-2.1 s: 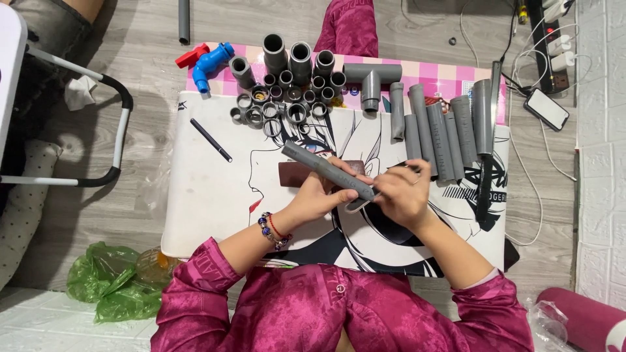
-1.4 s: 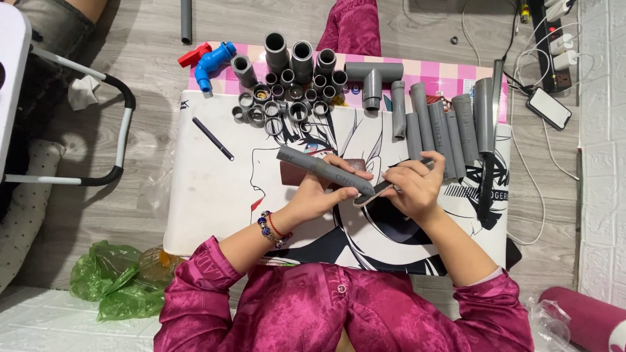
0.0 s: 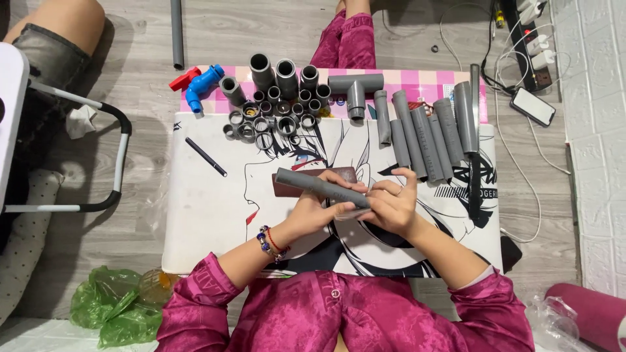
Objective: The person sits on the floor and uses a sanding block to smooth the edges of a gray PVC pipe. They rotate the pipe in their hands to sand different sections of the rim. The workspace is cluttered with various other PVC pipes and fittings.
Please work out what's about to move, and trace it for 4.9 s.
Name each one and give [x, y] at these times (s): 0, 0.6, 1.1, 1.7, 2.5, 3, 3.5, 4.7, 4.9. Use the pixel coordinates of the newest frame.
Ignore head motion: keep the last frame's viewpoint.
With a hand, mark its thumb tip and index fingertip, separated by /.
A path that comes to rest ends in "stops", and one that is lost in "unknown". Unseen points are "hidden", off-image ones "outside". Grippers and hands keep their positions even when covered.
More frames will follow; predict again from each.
gray PVC pipe with angled tip: [323, 189] [323, 196] [317, 189] [320, 197] [322, 198] [312, 191] [321, 197] [323, 203] [326, 205]
flat black sanding file: [362, 208] [355, 220] [365, 210] [360, 222] [361, 219] [368, 209] [354, 222] [367, 211] [365, 217]
left hand: [356, 209]/[350, 189] [360, 219]/[356, 196] [347, 210]/[344, 193] [352, 218]/[349, 200] [353, 216]/[350, 199] [341, 209]/[337, 193] [352, 218]/[349, 197] [345, 212]/[355, 194] [347, 210]/[356, 193]

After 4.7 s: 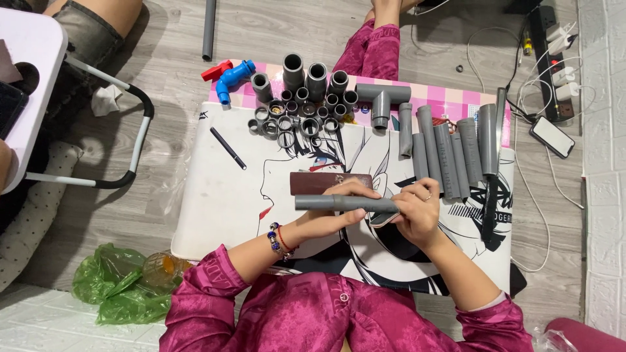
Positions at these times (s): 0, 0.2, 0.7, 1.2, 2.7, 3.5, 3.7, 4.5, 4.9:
gray PVC pipe with angled tip: [345, 203] [348, 205] [339, 202] [348, 212] [340, 192] [337, 188] [348, 179] [345, 177] [339, 183]
flat black sanding file: [388, 216] [386, 221] [396, 211] [385, 229] [394, 225] [381, 238] [384, 240] [386, 235] [387, 229]
left hand: [367, 214]/[378, 198] [369, 212]/[378, 197] [361, 210]/[369, 193] [371, 219]/[379, 201] [362, 200]/[370, 188] [356, 205]/[359, 207] [372, 214]/[369, 212] [371, 211]/[367, 208] [372, 207]/[367, 198]
right hand: [385, 225]/[389, 205] [385, 230]/[386, 208] [388, 220]/[394, 206] [379, 238]/[391, 215] [372, 215]/[395, 203] [367, 223]/[370, 215] [371, 221]/[372, 216] [373, 219]/[372, 214] [378, 205]/[377, 203]

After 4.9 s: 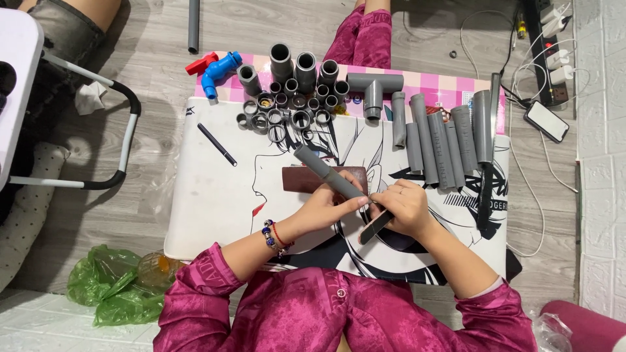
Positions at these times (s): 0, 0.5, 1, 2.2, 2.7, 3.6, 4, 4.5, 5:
gray PVC pipe with angled tip: [332, 177] [328, 177] [331, 177] [325, 200] [321, 197] [314, 190] [312, 190] [306, 188] [306, 183]
flat black sanding file: [380, 222] [380, 221] [380, 227] [383, 229] [384, 230] [384, 221] [373, 215] [370, 211] [368, 205]
left hand: [365, 201]/[361, 191] [364, 198]/[359, 190] [365, 206]/[358, 193] [359, 215]/[364, 203] [364, 205]/[364, 197] [356, 187]/[363, 189] [346, 184]/[351, 179] [342, 181]/[347, 178] [341, 174]/[355, 182]
right hand: [371, 198]/[370, 197] [372, 196]/[370, 195] [371, 201]/[368, 201] [367, 214]/[367, 207] [368, 210]/[367, 207] [375, 234]/[361, 190] [365, 227]/[362, 190] [365, 205]/[355, 187] [366, 208]/[364, 196]

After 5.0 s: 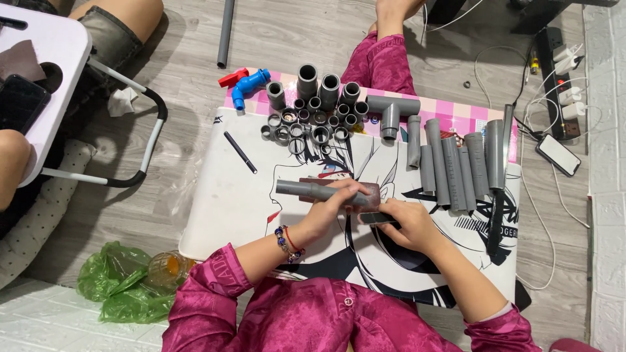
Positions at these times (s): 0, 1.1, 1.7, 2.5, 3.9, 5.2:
gray PVC pipe with angled tip: [323, 193] [341, 223] [337, 223] [334, 233] [334, 237] [331, 231]
flat black sanding file: [379, 218] [379, 238] [382, 242] [387, 237] [390, 241] [385, 227]
left hand: [356, 186]/[369, 195] [380, 226]/[365, 233] [377, 233]/[366, 241] [374, 246]/[367, 249] [375, 250]/[359, 242] [371, 242]/[368, 241]
right hand: [377, 221]/[376, 210] [375, 245]/[382, 223] [377, 251]/[384, 225] [379, 254]/[384, 221] [385, 258]/[382, 225] [376, 242]/[386, 213]

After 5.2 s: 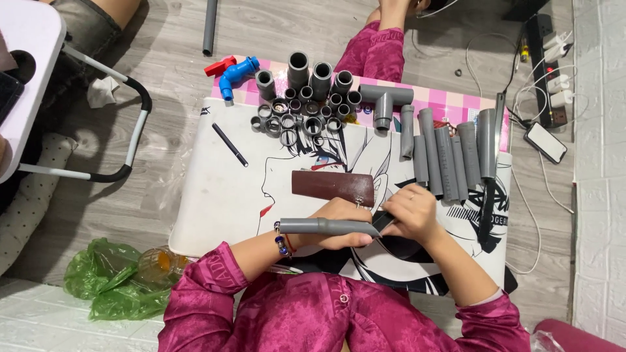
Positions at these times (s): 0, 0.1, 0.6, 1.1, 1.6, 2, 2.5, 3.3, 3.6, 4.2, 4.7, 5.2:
gray PVC pipe with angled tip: [329, 227] [329, 225] [329, 215] [325, 210] [329, 213] [307, 189] [320, 189] [321, 193] [312, 176] [328, 185] [330, 183] [325, 181]
flat black sanding file: [382, 221] [385, 220] [384, 203] [378, 216] [376, 225] [396, 206] [381, 200] [367, 207] [415, 156] [383, 220] [383, 217] [390, 205]
left hand: [369, 238]/[366, 237] [371, 238]/[363, 237] [371, 218]/[363, 220] [366, 210]/[362, 216] [368, 215]/[377, 213] [339, 177]/[345, 197] [359, 182]/[357, 203] [362, 189]/[351, 206] [340, 166]/[344, 194] [368, 188]/[359, 209] [363, 191]/[356, 207] [359, 186]/[354, 203]
right hand: [374, 237]/[383, 206] [376, 234]/[387, 205] [378, 219]/[381, 192] [375, 226]/[382, 203] [373, 237]/[379, 208] [395, 209]/[390, 194] [379, 202]/[382, 188] [361, 209]/[372, 197] [408, 163]/[414, 166] [361, 212]/[365, 195] [367, 214]/[369, 202] [372, 202]/[365, 190]

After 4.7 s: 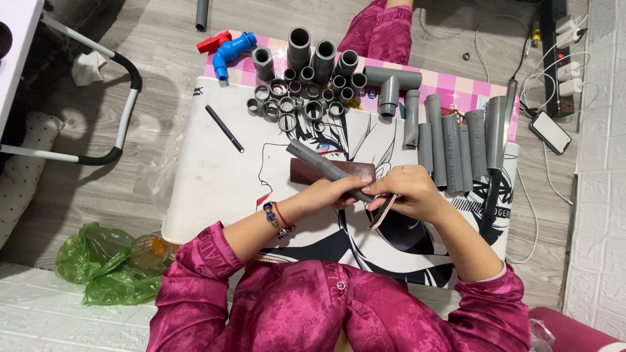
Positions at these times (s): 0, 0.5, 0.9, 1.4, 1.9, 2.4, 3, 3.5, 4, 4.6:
gray PVC pipe with angled tip: [330, 170] [324, 168] [301, 170] [296, 160] [304, 160] [318, 165] [313, 156] [318, 160] [315, 161] [310, 157]
flat black sanding file: [384, 208] [392, 196] [364, 168] [371, 158] [366, 170] [373, 179] [364, 178] [365, 180] [362, 181] [366, 174]
left hand: [364, 180]/[356, 196] [359, 174]/[354, 192] [348, 154]/[350, 168] [332, 141]/[340, 151] [324, 139]/[342, 182] [334, 145]/[344, 199] [319, 138]/[337, 191] [335, 154]/[342, 200] [341, 156]/[347, 185] [336, 147]/[347, 180]
right hand: [368, 204]/[370, 192] [374, 192]/[366, 179] [378, 171]/[363, 185] [382, 163]/[366, 175] [376, 183]/[362, 161] [375, 186]/[357, 173] [372, 182]/[358, 175] [371, 185]/[356, 181] [371, 185]/[354, 181] [369, 178]/[354, 177]

